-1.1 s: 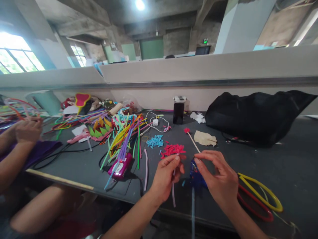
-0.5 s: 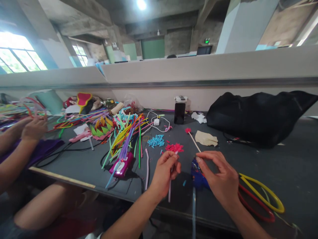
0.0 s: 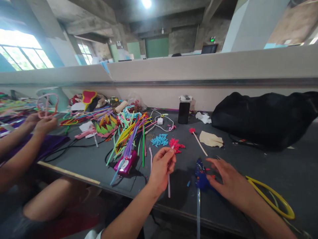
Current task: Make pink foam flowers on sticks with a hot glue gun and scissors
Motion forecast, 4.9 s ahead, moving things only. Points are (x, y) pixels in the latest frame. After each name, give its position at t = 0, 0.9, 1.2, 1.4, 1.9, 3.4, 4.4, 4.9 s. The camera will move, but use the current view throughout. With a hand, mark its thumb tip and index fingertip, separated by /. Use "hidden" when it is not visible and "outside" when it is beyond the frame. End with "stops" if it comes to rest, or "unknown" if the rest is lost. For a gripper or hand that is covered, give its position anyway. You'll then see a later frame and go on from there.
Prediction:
pale pink pipe cleaner stick: (169, 177) (171, 175) (171, 181) (172, 190) stops
blue hot glue gun: (201, 176) (230, 169) (222, 170) (216, 172) (213, 172) (212, 173) (216, 175) (211, 174)
left hand: (175, 150)/(173, 155) (183, 154)/(181, 156) (185, 156)/(182, 159) stops
right hand: (208, 174)/(205, 161) (226, 178)/(218, 175) (216, 184)/(210, 174) (211, 185)/(207, 175) (209, 185)/(206, 177) (207, 183)/(210, 189) (208, 187)/(204, 178) (204, 183)/(205, 182)

